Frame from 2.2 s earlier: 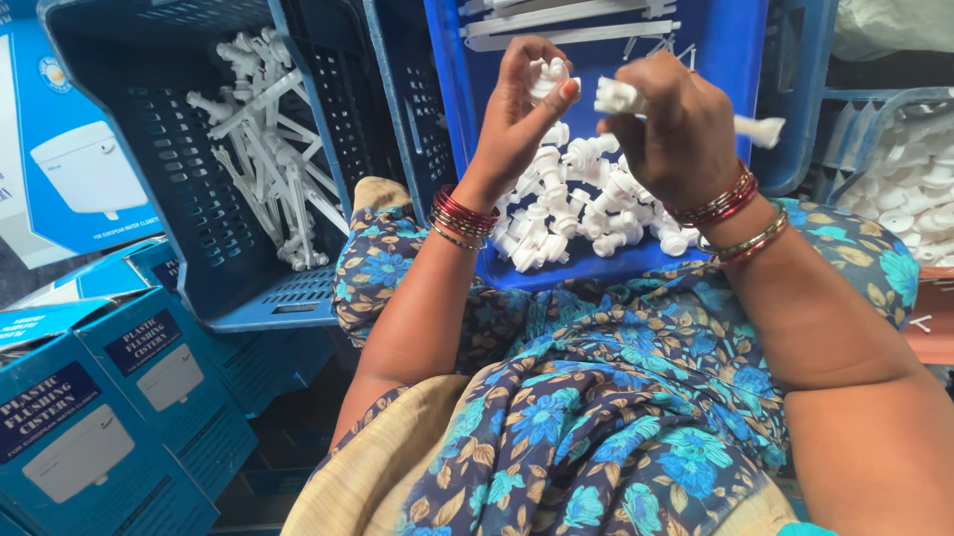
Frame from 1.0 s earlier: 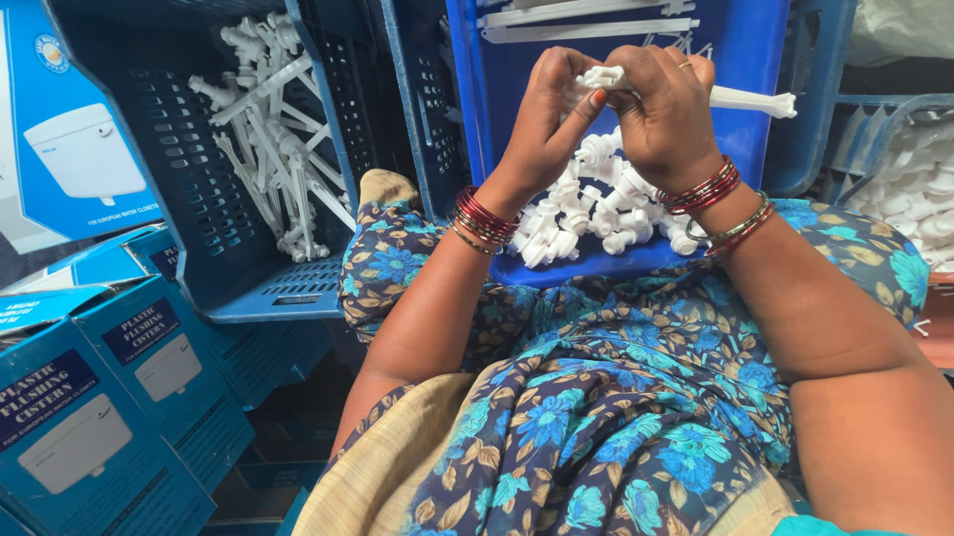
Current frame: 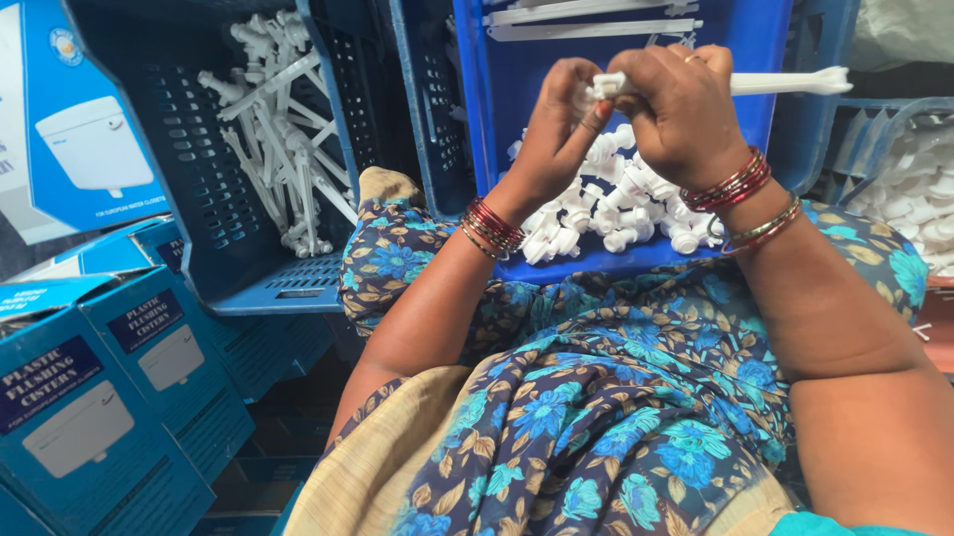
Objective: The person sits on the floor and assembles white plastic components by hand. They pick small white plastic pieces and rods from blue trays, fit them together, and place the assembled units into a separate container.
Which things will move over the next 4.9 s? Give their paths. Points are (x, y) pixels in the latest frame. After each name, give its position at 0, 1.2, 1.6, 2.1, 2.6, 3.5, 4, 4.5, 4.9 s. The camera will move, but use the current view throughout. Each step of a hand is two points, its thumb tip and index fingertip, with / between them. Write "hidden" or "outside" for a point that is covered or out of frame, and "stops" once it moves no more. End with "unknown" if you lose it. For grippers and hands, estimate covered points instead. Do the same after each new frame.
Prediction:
white plastic lever rod: (723, 83) hidden (636, 17) (665, 3) (662, 22) (667, 23) (652, 24) (661, 22) (749, 61)
white plastic valve body: (586, 97) (535, 50) (567, 49) (602, 51) (598, 76) (603, 69) (601, 71) stops
left hand: (609, 104)/(596, 75) (527, 30)/(530, 16) (550, 20)/(564, 15) (590, 33)/(598, 46) (591, 45)/(599, 56) (594, 54)/(607, 53) (600, 57)/(606, 55) (609, 58)/(609, 50) (593, 55)/(597, 55)

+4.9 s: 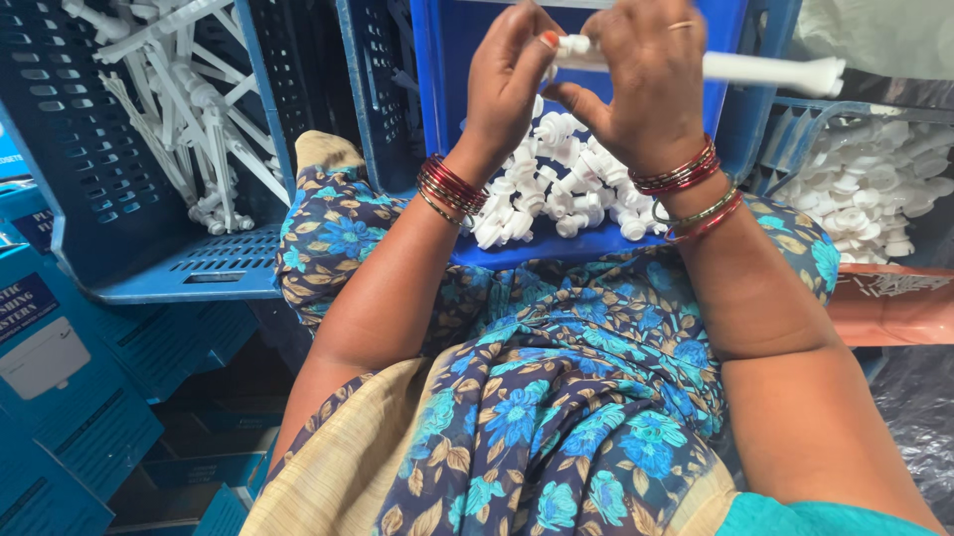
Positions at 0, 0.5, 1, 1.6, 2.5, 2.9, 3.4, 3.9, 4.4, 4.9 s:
white plastic lever rod: (698, 64) (668, 102) (693, 110) hidden hidden hidden hidden hidden hidden hidden
white plastic lever rod: hidden hidden hidden hidden (546, 40) (602, 17) (643, 21) (670, 47) (646, 4) (660, 59)
white plastic valve body: hidden hidden hidden hidden hidden (589, 70) (537, 46) (558, 46) (533, 27) (541, 24)
left hand: (546, 39)/(549, 39) (560, 55)/(547, 35) (578, 59)/(565, 44) outside outside/(448, 18) unknown
right hand: (544, 96)/(595, 37) (539, 101)/(574, 60) (558, 68)/(589, 65) (622, 12)/outside (572, 113)/(581, 85) (588, 80)/(593, 46) (640, 9)/outside outside (627, 26)/outside (602, 48)/(599, 12)

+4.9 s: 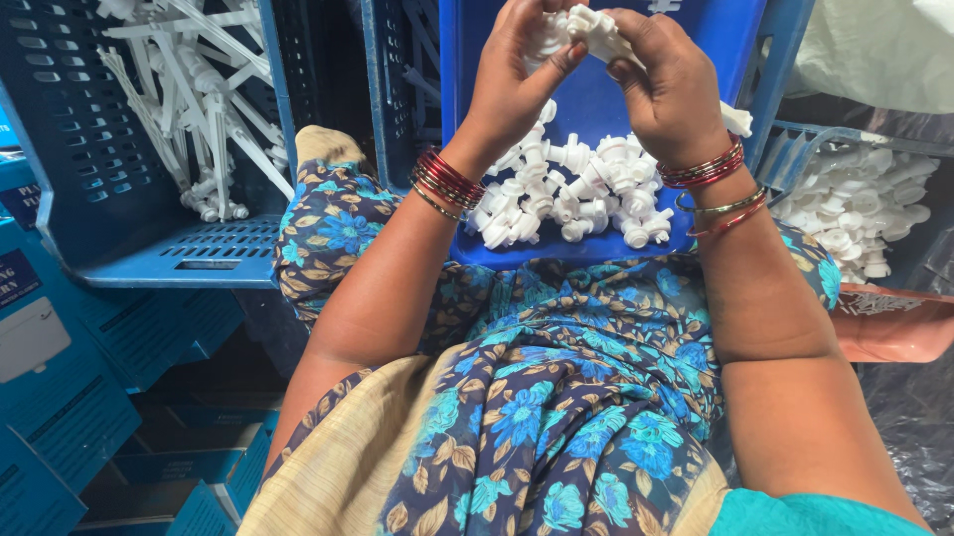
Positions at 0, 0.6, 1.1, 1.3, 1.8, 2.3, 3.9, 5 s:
white plastic lever rod: (668, 77) (687, 62) (682, 62) (690, 64) (676, 70) (685, 70) hidden (566, 11)
white plastic valve body: (555, 36) (559, 45) (558, 45) (555, 51) (562, 47) (563, 53) (512, 26) (533, 50)
left hand: (584, 51)/(571, 1) (592, 60)/(578, 15) (590, 56)/(581, 14) (588, 57)/(575, 15) (591, 57)/(583, 16) (592, 61)/(582, 25) (530, 16)/outside (522, 13)/(537, 9)

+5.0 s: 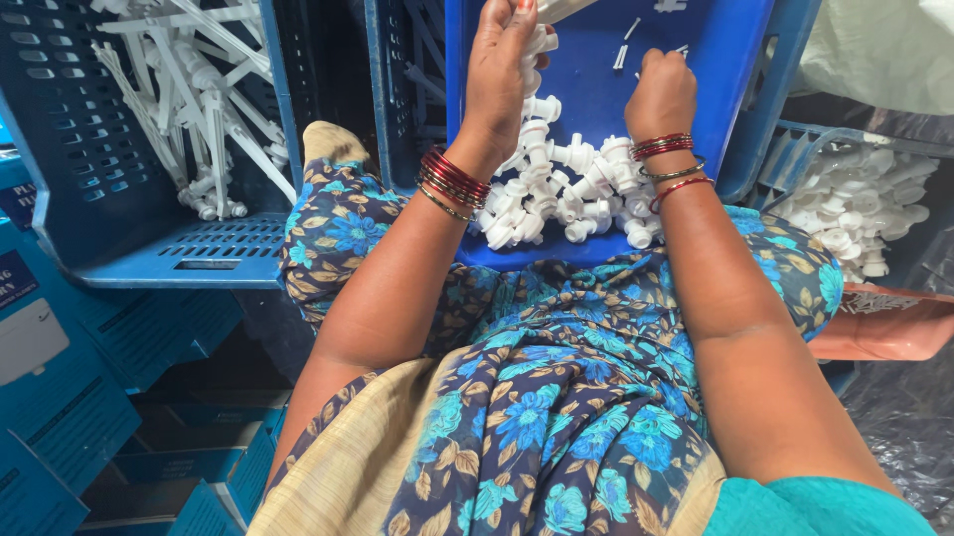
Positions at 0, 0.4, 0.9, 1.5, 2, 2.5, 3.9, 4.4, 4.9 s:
white plastic lever rod: (571, 4) outside (632, 8) (645, 12) (633, 9) (719, 19) (688, 103) (692, 113) (658, 112)
white plastic valve body: (537, 45) (535, 46) (550, 57) (565, 52) (567, 45) (570, 38) (568, 67) (572, 68) (576, 66)
small white plastic pin: hidden (609, 41) (569, 49) (576, 55) (574, 59) (571, 63) hidden hidden hidden
left hand: (526, 7)/(540, 2) (525, 8)/(538, 8) (552, 26)/(565, 31) (556, 35)/(569, 33) (569, 49)/(574, 34) (569, 27)/(572, 33) (616, 94)/(579, 41) (619, 101)/(582, 44) (577, 41)/(558, 30)
right hand: (646, 80)/(649, 72) (614, 50)/(613, 41) (575, 58)/(582, 51) (578, 62)/(584, 71) (591, 57)/(591, 63) (568, 87)/(620, 24) (571, 87)/(598, 61) (567, 83)/(603, 69) (575, 92)/(588, 53)

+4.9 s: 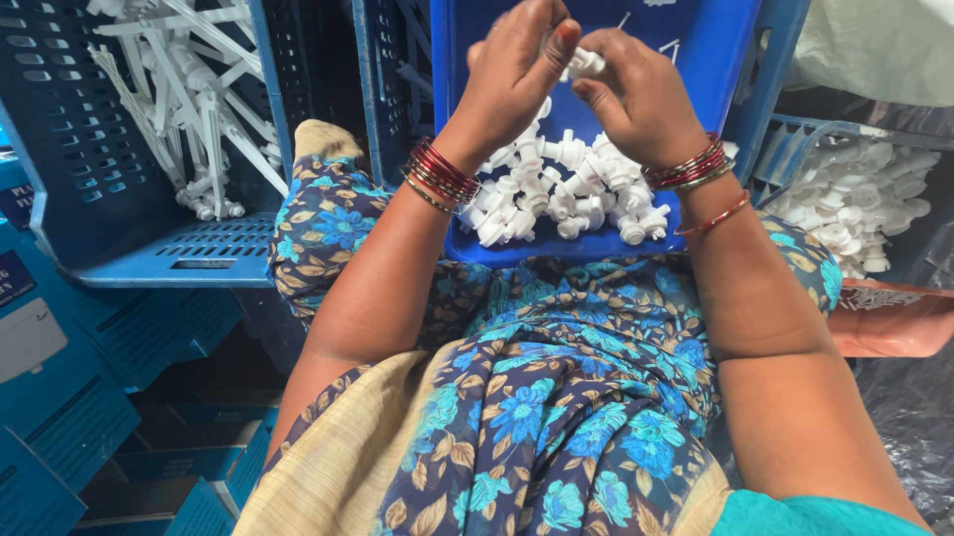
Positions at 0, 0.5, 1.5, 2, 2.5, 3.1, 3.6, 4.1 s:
white plastic lever rod: (656, 107) (720, 115) (717, 156) (711, 157) (708, 164) (702, 169) (698, 166) (716, 157)
white plastic valve body: (574, 63) outside (810, 26) (815, 26) (814, 37) (812, 44) (808, 43) (784, 41)
left hand: (575, 37)/(556, 27) (507, 4)/outside (471, 62)/(440, 31) (468, 69)/(437, 39) (467, 81)/(438, 52) (465, 91)/(438, 65) (461, 89)/(435, 64) (466, 66)/(428, 33)
right hand: (573, 88)/(586, 50) (731, 17)/outside (763, 49)/(788, 52) (751, 56)/(794, 56) (748, 68)/(788, 70) (743, 75)/(781, 80) (736, 74)/(776, 79) (739, 55)/(761, 66)

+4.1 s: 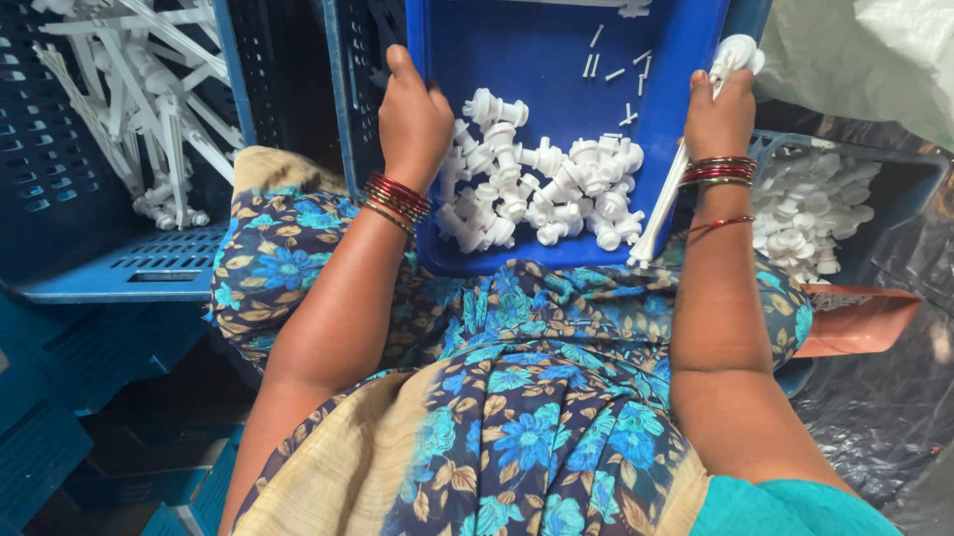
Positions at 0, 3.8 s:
bright blue plastic tray: (560, 104) (619, 92)
left hand: (433, 76)/(394, 41) (330, 77)/(355, 85)
right hand: (697, 70)/(717, 81) (424, 134)/(442, 100)

